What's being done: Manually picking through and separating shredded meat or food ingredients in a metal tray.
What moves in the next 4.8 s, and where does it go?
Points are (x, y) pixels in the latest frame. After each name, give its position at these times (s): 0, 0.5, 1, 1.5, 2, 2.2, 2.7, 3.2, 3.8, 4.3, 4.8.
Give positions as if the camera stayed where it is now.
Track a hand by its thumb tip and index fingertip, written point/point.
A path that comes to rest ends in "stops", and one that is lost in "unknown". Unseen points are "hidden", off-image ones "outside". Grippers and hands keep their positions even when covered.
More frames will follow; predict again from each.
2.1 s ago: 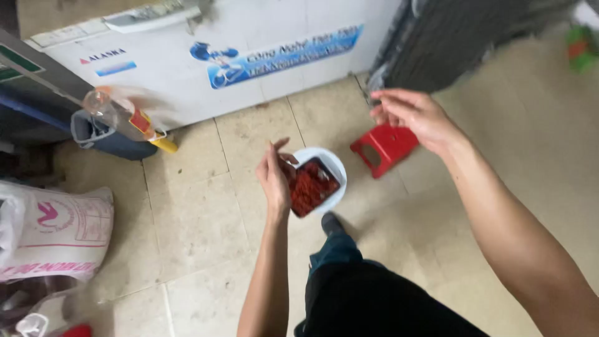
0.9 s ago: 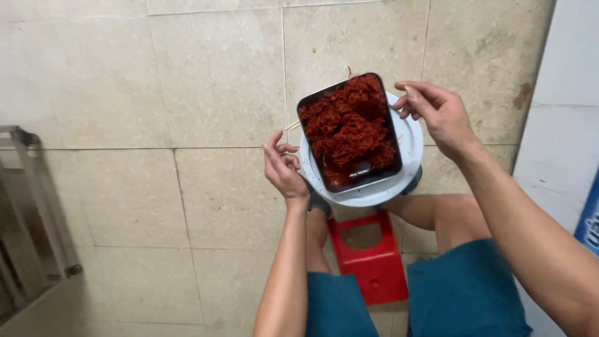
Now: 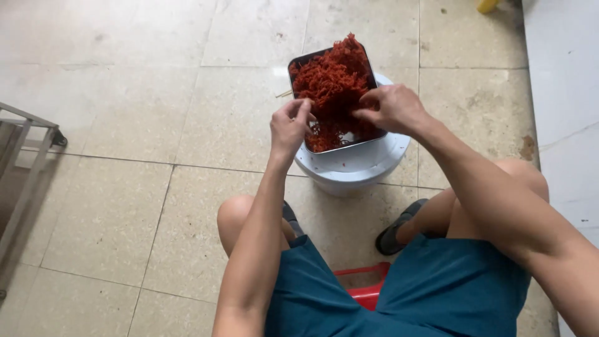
clump of red shredded meat: hidden (350, 117) (355, 129) (365, 126) (360, 141) (362, 138) (360, 143) (357, 142) (358, 137) (357, 134) (344, 138)
left hand: (306, 101)/(311, 104) (331, 119)/(329, 120) (356, 148)/(346, 129) (358, 145)/(356, 135) (363, 158)/(366, 146) (361, 154)/(354, 142) (353, 149)/(360, 145) (348, 144)/(346, 143) (356, 146)/(352, 132) (349, 145)/(354, 135) (330, 143)/(339, 134)
right hand: (360, 116)/(363, 105) (361, 118)/(363, 111) (361, 119)/(362, 114) (371, 116)/(368, 107) (368, 138)/(352, 125) (370, 133)/(363, 128) (370, 143)/(362, 138) (370, 138)/(365, 134) (363, 136)/(362, 136) (363, 136)/(358, 139) (366, 142)/(370, 140)

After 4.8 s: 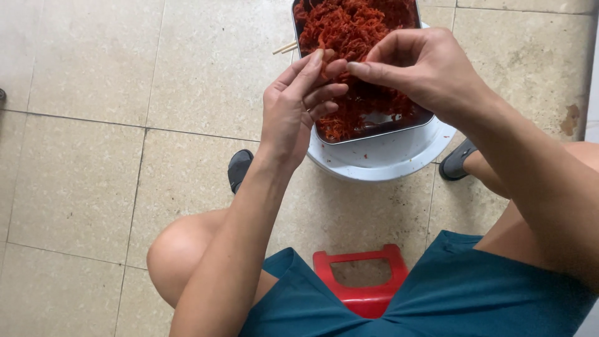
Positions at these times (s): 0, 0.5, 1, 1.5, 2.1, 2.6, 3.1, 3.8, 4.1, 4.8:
clump of red shredded meat: (333, 60) (342, 65) (332, 62) (353, 56) (355, 61) (350, 63) (359, 62) (342, 66) (343, 67) (347, 66)
left hand: (313, 61)/(328, 54) (331, 69)/(339, 59) (318, 62)/(328, 57) (341, 70)/(349, 64) (348, 80)/(352, 65) (343, 74)/(349, 57) (344, 77)/(354, 70) (344, 81)/(347, 65) (341, 81)/(348, 65) (343, 82)/(345, 60)
right hand: (359, 72)/(364, 72) (352, 75)/(347, 67) (348, 69)/(346, 75) (363, 51)/(351, 56) (366, 64)/(356, 50) (361, 73)/(354, 62) (373, 56)/(362, 50) (358, 79)/(351, 66) (359, 79)/(354, 67) (362, 83)/(357, 77)

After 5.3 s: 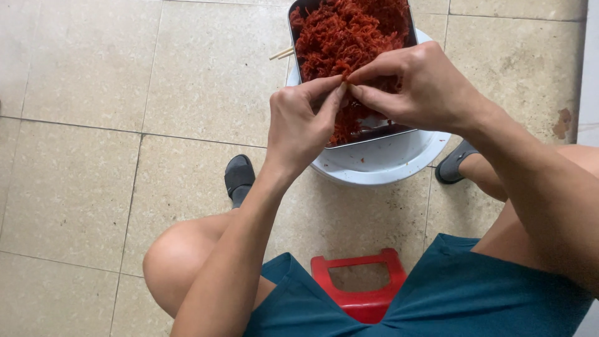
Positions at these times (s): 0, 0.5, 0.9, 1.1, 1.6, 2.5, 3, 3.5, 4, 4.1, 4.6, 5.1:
clump of red shredded meat: (345, 79) (350, 82) (344, 81) (343, 80) (346, 79) (330, 72) (326, 70) (327, 75) (330, 65) (330, 64) (326, 63) (340, 65)
left hand: (341, 92)/(343, 75) (340, 98)/(349, 83) (333, 96)/(335, 82) (335, 99)/(340, 85) (341, 100)/(344, 72) (311, 66)/(315, 58) (291, 62)/(296, 55) (304, 65)/(311, 65) (333, 78)/(326, 60) (333, 75)/(327, 56) (311, 58)/(306, 43) (328, 73)/(334, 65)
right hand: (362, 90)/(354, 81) (359, 94)/(356, 80) (363, 78)/(353, 65) (359, 79)/(350, 65) (357, 77)/(353, 68) (355, 72)/(355, 63) (354, 75)/(356, 70) (351, 85)/(348, 78) (342, 84)/(346, 78) (343, 77)/(343, 78) (344, 77)/(339, 83) (351, 57)/(344, 75)

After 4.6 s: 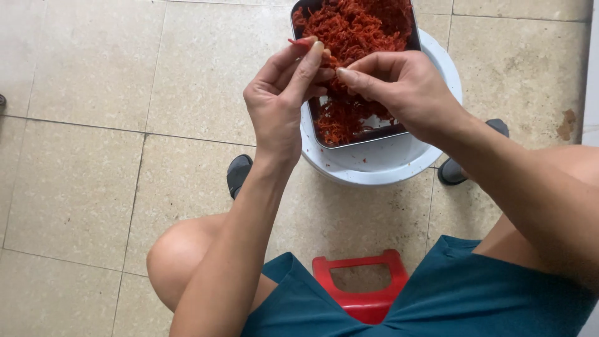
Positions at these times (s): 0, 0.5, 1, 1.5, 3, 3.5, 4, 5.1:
clump of red shredded meat: (330, 65) (344, 67) (349, 66) (348, 68) (362, 79) (355, 79) (345, 73) (345, 73)
left hand: (315, 60)/(311, 44) (332, 74)/(338, 66) (342, 73)/(347, 63) (336, 75)/(339, 66) (354, 97)/(359, 86) (350, 88)/(354, 79) (344, 88)/(348, 80) (327, 81)/(331, 73)
right hand: (348, 79)/(343, 84) (355, 59)/(348, 76) (355, 61)/(356, 74) (353, 59)/(355, 65) (359, 59)/(363, 66) (363, 59)/(357, 69) (359, 83)/(351, 74) (366, 71)/(360, 61)

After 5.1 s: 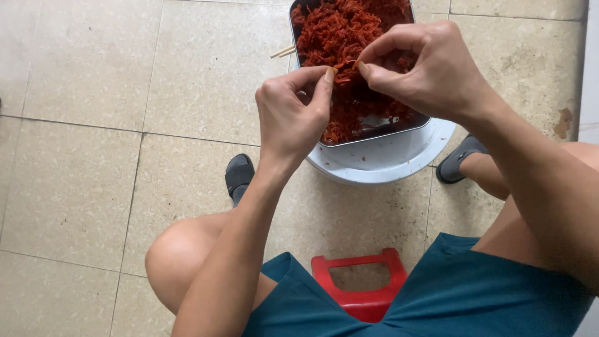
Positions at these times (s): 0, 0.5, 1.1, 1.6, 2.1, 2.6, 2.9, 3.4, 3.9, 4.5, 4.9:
clump of red shredded meat: (345, 71) (346, 101) (341, 81) (344, 80) (344, 82) (345, 78) (340, 82) (339, 81) (342, 81) (343, 84) (337, 83)
left hand: (328, 79)/(331, 71) (331, 104)/(330, 105) (340, 93)/(331, 34) (340, 93)/(328, 29) (335, 87)/(331, 31) (308, 75)/(296, 20) (327, 82)/(320, 21) (312, 81)/(309, 27) (331, 85)/(328, 24) (306, 80)/(294, 20) (326, 84)/(311, 19)
right hand: (366, 69)/(361, 58) (371, 99)/(368, 91) (358, 84)/(351, 75) (357, 90)/(351, 82) (356, 81)/(352, 70) (368, 80)/(365, 69) (356, 87)/(355, 78) (359, 83)/(355, 78) (356, 88)/(352, 78) stops

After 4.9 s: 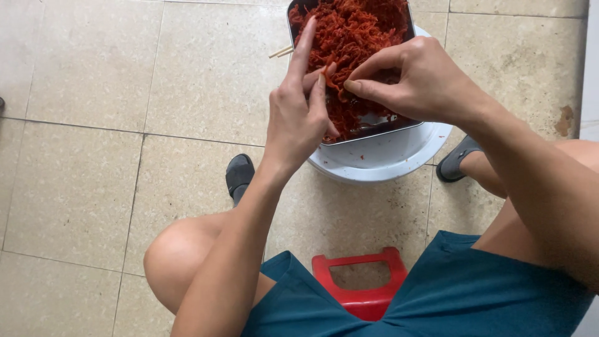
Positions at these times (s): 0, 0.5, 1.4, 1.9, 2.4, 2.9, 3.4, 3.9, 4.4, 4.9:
clump of red shredded meat: (336, 82) (342, 81) (346, 75) (350, 76) (345, 82) (340, 71) (343, 67) (338, 66) (353, 63) (348, 92)
left hand: (325, 83)/(310, 20) (329, 87)/(326, 26) (338, 83)/(335, 33) (305, 81)/(302, 21) (340, 90)/(345, 73) (335, 76)/(339, 70) (333, 69)/(347, 76) (332, 66)/(344, 74) (342, 67)/(350, 77) (336, 91)/(338, 103)
right hand: (355, 89)/(355, 78) (358, 83)/(355, 79) (351, 84)/(350, 78) (360, 88)/(359, 84) (361, 88)/(356, 81) (359, 88)/(362, 80) (357, 68)/(355, 64) (345, 79)/(342, 65) (359, 53)/(350, 61) (368, 91)/(362, 82)

